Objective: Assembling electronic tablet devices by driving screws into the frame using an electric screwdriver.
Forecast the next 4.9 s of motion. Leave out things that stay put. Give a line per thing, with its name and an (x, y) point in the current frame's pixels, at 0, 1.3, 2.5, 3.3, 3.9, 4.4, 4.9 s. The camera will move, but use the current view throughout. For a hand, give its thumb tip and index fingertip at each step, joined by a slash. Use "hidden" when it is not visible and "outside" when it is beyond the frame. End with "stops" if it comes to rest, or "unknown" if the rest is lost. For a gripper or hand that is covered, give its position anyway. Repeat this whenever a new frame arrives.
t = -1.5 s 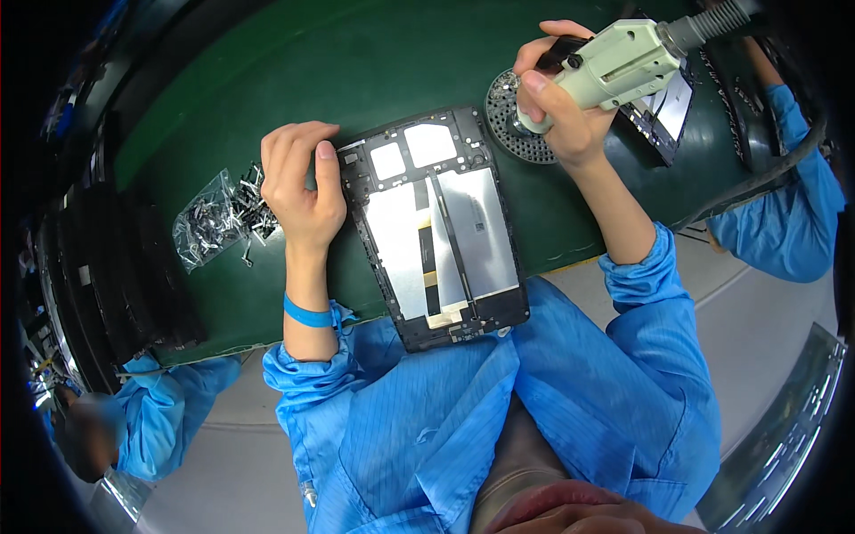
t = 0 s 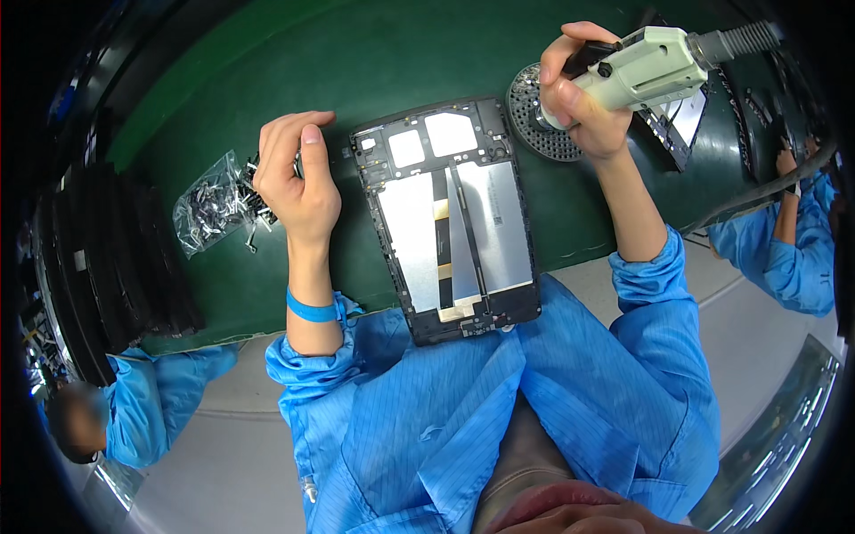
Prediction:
pale green electric screwdriver: (631, 75) (672, 64) outside (379, 21) (362, 56) (396, 47) (402, 52)
left hand: (312, 123)/(325, 117) (265, 164)/(266, 156) (361, 124)/(360, 120) (362, 133)/(366, 127) (370, 133)/(376, 127) unknown
right hand: (566, 91)/(568, 23) (624, 55)/outside outside (336, 99)/(334, 5) (329, 119)/(330, 42) (313, 89)/(329, 13) (318, 106)/(317, 43)

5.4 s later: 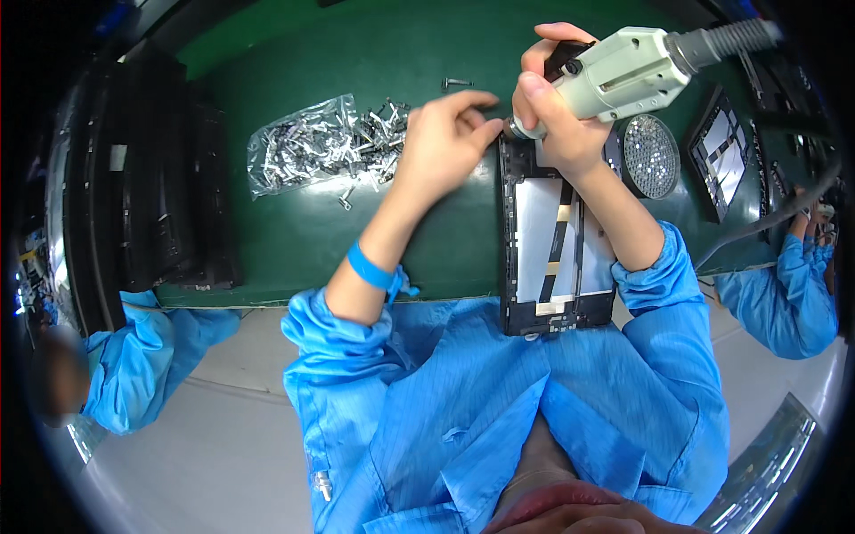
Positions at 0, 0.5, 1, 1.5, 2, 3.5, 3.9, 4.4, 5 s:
pale green electric screwdriver: (608, 80) (719, 30) hidden (786, 121) (737, 164) (715, 139) stops
black and silver tablet frame: (558, 231) (564, 219) outside outside stops
black and silver tablet frame: hidden outside outside outside outside (558, 198) stops
left hand: (497, 129)/(493, 126) (532, 271)/(495, 221) outside (274, 2)/(260, 24) outside (506, 269)/(456, 195) (506, 270)/(462, 195) (505, 270)/(457, 197) (505, 273)/(455, 197)

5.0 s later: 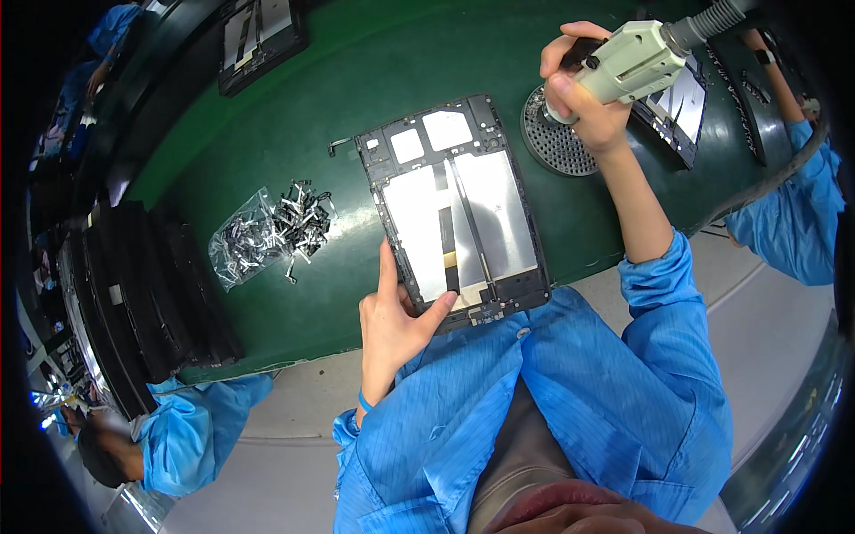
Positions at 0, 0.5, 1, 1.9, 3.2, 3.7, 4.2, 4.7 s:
pale green electric screwdriver: (621, 68) (615, 62) (616, 61) (578, 22) (391, 87) (393, 91) (399, 100) (421, 62)
black and silver tablet frame: (453, 214) (449, 215) (447, 249) stops
small flex cable component: (338, 144) (338, 144) (338, 144) (361, 124) (397, 156) (398, 156) hidden hidden
left hand: (448, 297)/(381, 240) (444, 295)/(377, 240) (378, 242)/(363, 222) (349, 131)/(351, 128) (390, 159)/(392, 158) (390, 159)/(392, 157) (384, 160)/(391, 158) (404, 234)/(380, 206)
right hand: (557, 79)/(565, 24) (551, 65)/(563, 18) (546, 71)/(551, 23) (512, 29)/outside (327, 128)/(321, 68) (333, 132)/(323, 72) (336, 139)/(319, 87) (346, 98)/(349, 32)

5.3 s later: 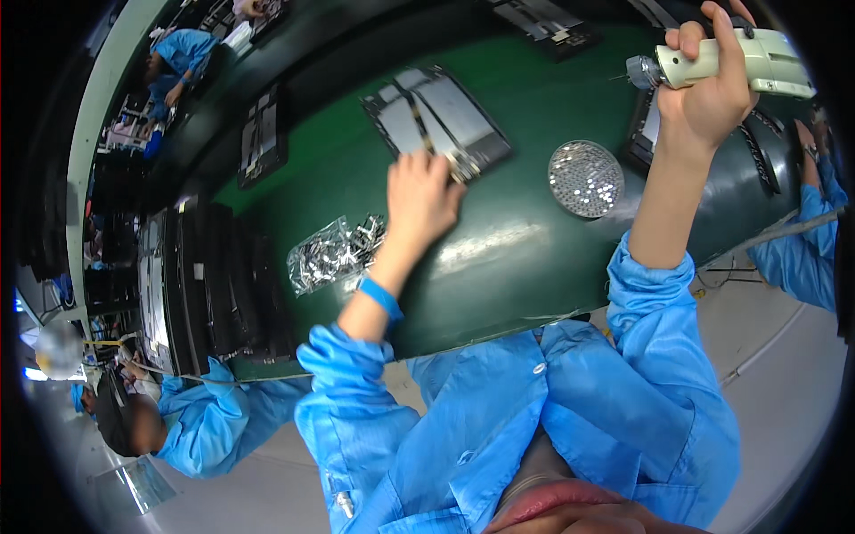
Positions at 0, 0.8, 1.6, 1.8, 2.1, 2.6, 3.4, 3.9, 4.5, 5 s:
pale green electric screwdriver: (728, 63) (756, 83) (652, 129) (644, 130) (643, 130) (645, 132) (644, 141) (649, 138) (632, 101) (473, 97)
black and silver tablet frame: (437, 123) (311, 112) stops
black and silver tablet frame: (541, 20) (539, 17) (484, 231) (490, 239) (488, 239) (484, 245) stops
left hand: (455, 188)/(444, 171) (553, 41)/(526, 49) (457, 303)/(421, 264) (471, 316)/(429, 273) (455, 302)/(430, 266) (455, 300)/(430, 266) (455, 302)/(429, 268) (398, 260)/(395, 251) (400, 180)/(397, 174) (418, 173)/(415, 174)

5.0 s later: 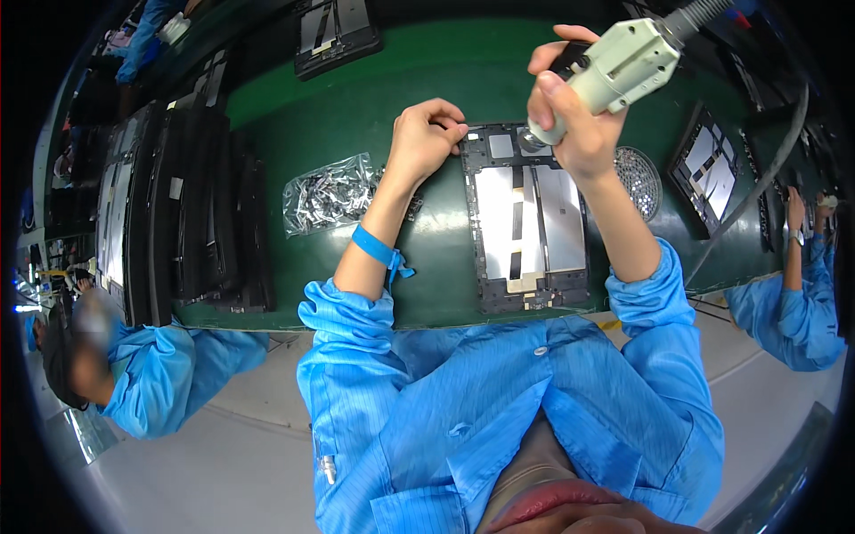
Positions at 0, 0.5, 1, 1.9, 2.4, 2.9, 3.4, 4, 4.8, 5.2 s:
pale green electric screwdriver: (608, 76) (528, 74) (523, 75) (523, 75) (523, 76) (514, 74) (502, 72) (781, 110) (829, 187) (778, 161)
black and silver tablet frame: (526, 218) (526, 218) (526, 218) (526, 218) (526, 218) (526, 218) (526, 218) (525, 113) (461, 6) (461, 6)
black and silver tablet frame: hidden hidden hidden hidden hidden hidden (602, 13) (602, 13) (577, 6) (589, 69)
left hand: (463, 126)/(458, 126) (464, 138)/(467, 136) (462, 138)/(468, 136) (464, 138)/(468, 137) (463, 138)/(468, 136) (464, 137)/(467, 136) (456, 136)/(463, 134) (517, 199)/(511, 187) (581, 31)/(546, 31) (536, 89)/(528, 75)
right hand: (543, 76)/(554, 28) (467, 83)/(478, 44) (461, 85)/(472, 46) (464, 83)/(474, 45) (465, 87)/(473, 43) (453, 86)/(460, 49) (445, 91)/(452, 53) unknown

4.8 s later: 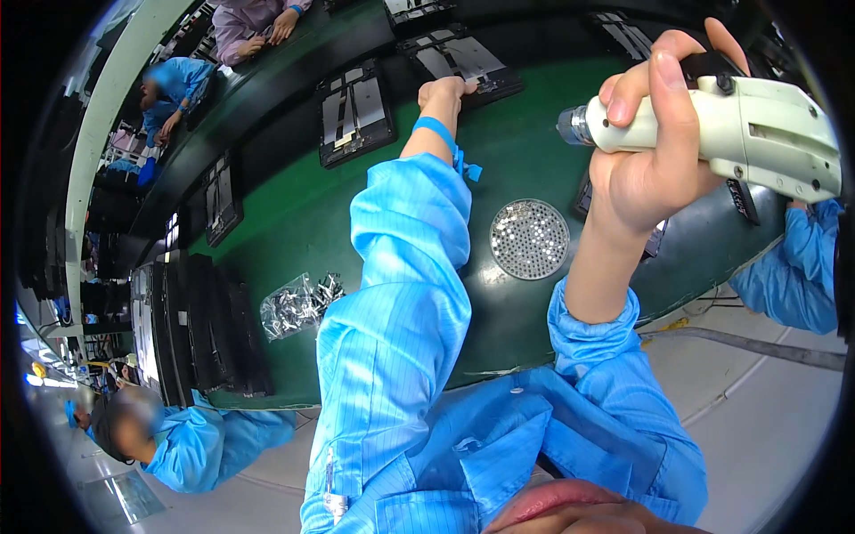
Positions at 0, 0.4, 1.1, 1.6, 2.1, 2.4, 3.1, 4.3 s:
pale green electric screwdriver: (715, 129) (634, 145) (562, 184) (571, 193) (573, 199) (574, 201) (558, 203) (497, 168)
black and silver tablet frame: (458, 64) (428, 155) (429, 295) stops
left hand: (474, 85)/(447, 99) (394, 193)/(395, 177) (414, 353)/(382, 326) (415, 353)/(392, 330) (418, 352)/(396, 331) (418, 353)/(398, 331) (419, 353)/(398, 333) (346, 257)/(348, 248)
right hand: (664, 73)/(704, 23) (574, 144)/(605, 76) (514, 206)/(517, 156) (521, 215)/(524, 165) (526, 215)/(531, 170) (525, 217)/(528, 171) (512, 227)/(510, 178) (444, 193)/(446, 127)

